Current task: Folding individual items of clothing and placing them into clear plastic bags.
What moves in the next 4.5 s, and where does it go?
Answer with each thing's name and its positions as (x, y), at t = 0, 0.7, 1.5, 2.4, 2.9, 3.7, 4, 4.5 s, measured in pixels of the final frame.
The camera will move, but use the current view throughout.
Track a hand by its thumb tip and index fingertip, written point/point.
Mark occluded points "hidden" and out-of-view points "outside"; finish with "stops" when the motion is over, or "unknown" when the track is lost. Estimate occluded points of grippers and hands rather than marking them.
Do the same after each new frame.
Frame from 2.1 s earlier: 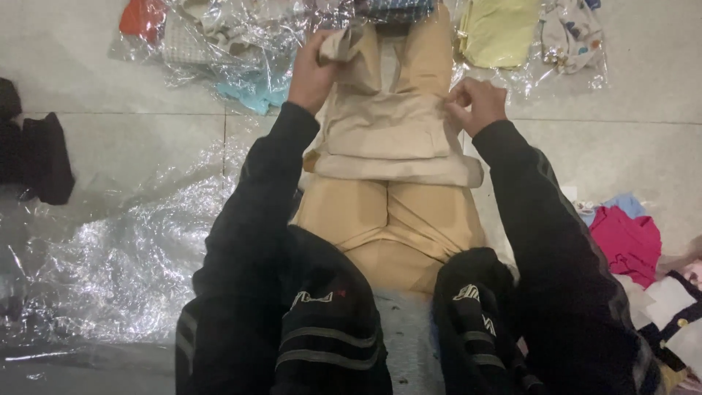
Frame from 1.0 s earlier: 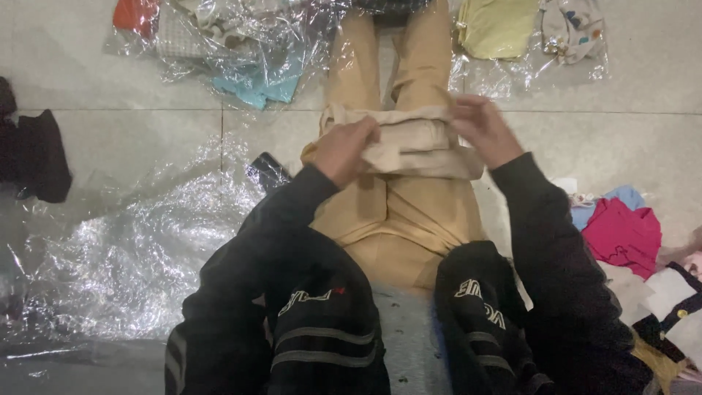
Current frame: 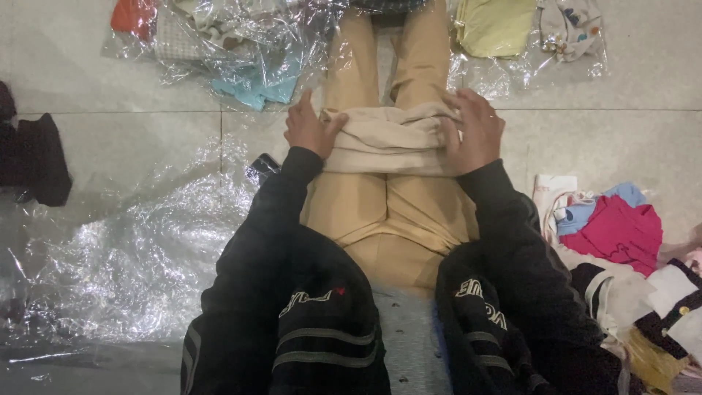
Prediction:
beige shirt with brown collar: (389, 140) (406, 143) (425, 141) (428, 136) (428, 136) (422, 139) (435, 149) (435, 149)
clear plastic bag: (154, 241) (154, 241) (154, 241) (154, 241) (154, 241) (157, 262) (154, 247) (213, 157)
left hand: (345, 114)/(308, 90) (371, 105)/(360, 102) (406, 126)/(388, 120) (421, 132)/(418, 102) (352, 161)/(343, 139) (243, 191)/(243, 195) (236, 185)/(239, 185) (320, 190)/(309, 187)
right hand: (443, 118)/(445, 99) (369, 187)/(377, 137) (449, 113)/(464, 111) (435, 120)/(435, 94) (432, 169)/(436, 139) (392, 182)/(379, 168) (306, 164)/(297, 137) (275, 176)/(285, 148)

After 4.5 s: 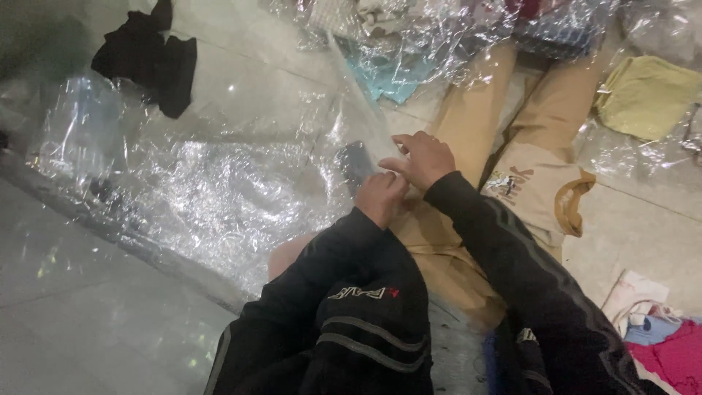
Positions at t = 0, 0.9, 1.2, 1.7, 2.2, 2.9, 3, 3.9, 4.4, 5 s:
clear plastic bag: (346, 126) (414, 160) (454, 124) (446, 152) (478, 145) (555, 163) (564, 160) (508, 140) (531, 121) (584, 132)
left hand: (412, 192)/(402, 185) (349, 120)/(340, 105) (471, 112)/(464, 64) (344, 161)/(337, 155) (367, 122)/(354, 110) (482, 20)/(484, 5) (496, 22)/(504, 7) (460, 148)/(468, 135) (516, 136)/(529, 123) (540, 126)/(558, 146)
right hand: (381, 163)/(397, 141) (481, 146)/(465, 150) (493, 158)/(480, 166) (563, 165)/(537, 165) (611, 167)/(589, 162) (663, 173)/(642, 174) (672, 166)/(653, 170) (548, 132)/(535, 137) (533, 148)/(559, 129) (527, 162)/(547, 126)

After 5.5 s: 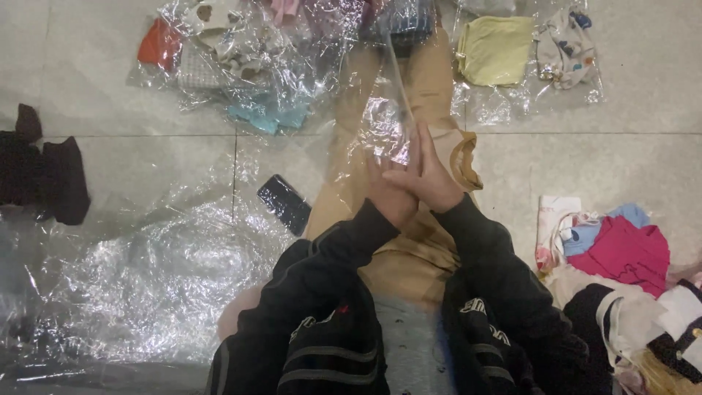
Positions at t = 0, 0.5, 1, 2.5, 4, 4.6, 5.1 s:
beige shirt with brown collar: (448, 159) (448, 159) (448, 159) (456, 122) (383, 130) (410, 101) (408, 118)
clear plastic bag: (382, 115) (389, 94) (384, 118) (412, 156) (401, 161) (411, 161) (407, 177)
left hand: (426, 172)/(419, 140) (438, 134)/(406, 89) (327, 97)/(324, 92) (385, 107)/(388, 96) (377, 195)/(385, 190) (340, 189)/(350, 179) (346, 201)/(357, 196)
right hand: (380, 175)/(425, 115) (431, 97)/(409, 94) (445, 90)/(439, 91) (478, 131)/(488, 96) (450, 134)/(453, 129) (497, 177)/(488, 156) (469, 174)/(459, 173)

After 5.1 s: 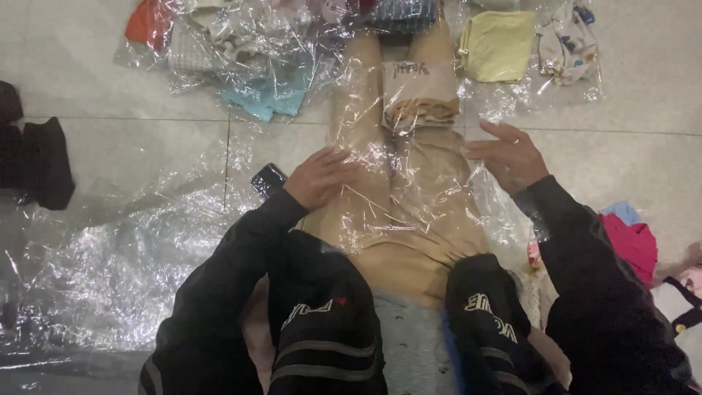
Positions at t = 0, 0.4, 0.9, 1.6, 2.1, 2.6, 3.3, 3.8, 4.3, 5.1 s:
beige shirt with brown collar: (420, 93) (422, 124) (419, 127) (402, 127) (400, 136) outside hidden hidden hidden hidden
clear plastic bag: (411, 159) (400, 136) (398, 135) (397, 133) (390, 162) outside hidden hidden hidden hidden
bright pink shirt: (630, 247) (630, 247) (630, 247) (630, 247) (630, 247) (630, 247) (630, 247) (631, 224) (546, 88) (398, 152)
left hand: (347, 182)/(358, 177) (332, 146)/(337, 161) (327, 162)/(327, 179) (364, 116)/(343, 99) (342, 128)/(342, 123) (239, 23)/(238, 9) (412, 167)/(420, 155) (402, 169)/(410, 166) (429, 115)/(400, 84) (354, 150)/(354, 141)
right hand: (477, 158)/(466, 156) (478, 159)/(479, 175) (427, 121)/(422, 88) (431, 99)/(429, 78) (464, 122)/(470, 108) outside (559, 178)/(584, 161) (655, 218)/(680, 234) (645, 118)/(639, 78) (422, 174)/(422, 142)

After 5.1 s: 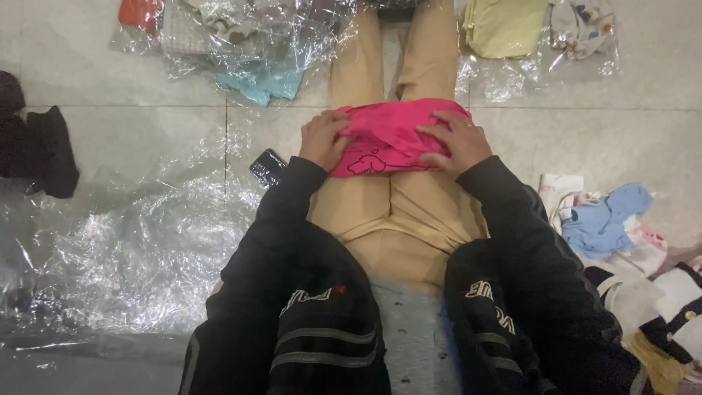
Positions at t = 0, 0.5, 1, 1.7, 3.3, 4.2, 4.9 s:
bright pink shirt: (395, 137) (411, 42) (395, 137) (399, 115) (436, 133) stops
clear plastic bag: hidden hidden (148, 254) (148, 254) (148, 254) (122, 270) (1, 315)
left hand: (353, 137)/(352, 128) outside (329, 198)/(346, 193) (340, 96)/(320, 107) (422, 198)/(419, 170) (242, 208)/(197, 216) (234, 172)/(234, 154)
right hand: (421, 160)/(422, 128) outside (469, 200)/(463, 196) (465, 73)/(474, 83) (490, 74)/(496, 42) (413, 152)/(404, 137) (386, 134)/(371, 122)

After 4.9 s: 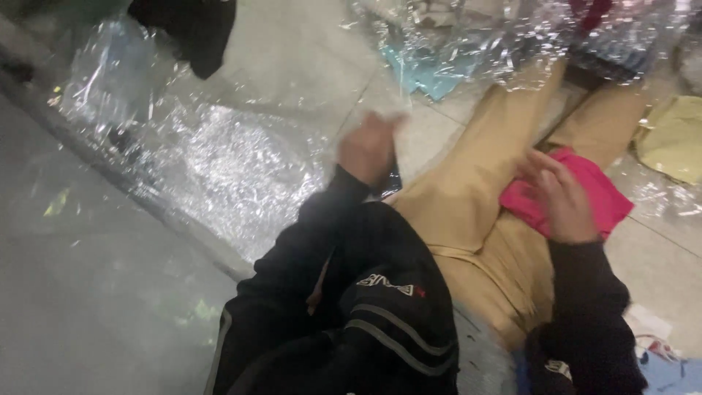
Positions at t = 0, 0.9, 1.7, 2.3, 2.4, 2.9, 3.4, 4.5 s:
bright pink shirt: (570, 195) (570, 195) (570, 195) (570, 195) (570, 195) (570, 195) (586, 202) (645, 242)
clear plastic bag: (307, 148) (668, 188) (543, 169) (606, 161) (584, 154) (699, 175) (595, 177) (580, 173)
left hand: (389, 134)/(402, 119) (598, 68)/(586, 22) (436, 90)/(435, 96) (536, 110)/(531, 83) (600, 183)/(611, 156) (564, 119)/(563, 116) (565, 167)/(588, 150) (618, 200)/(650, 176)
right hand: (547, 175)/(533, 157) (698, 168)/(690, 160) (645, 155)/(662, 165) (651, 152)/(649, 156) (641, 152)/(642, 159) (660, 186)/(658, 186) (580, 199)/(596, 206) (647, 250)/(639, 235)

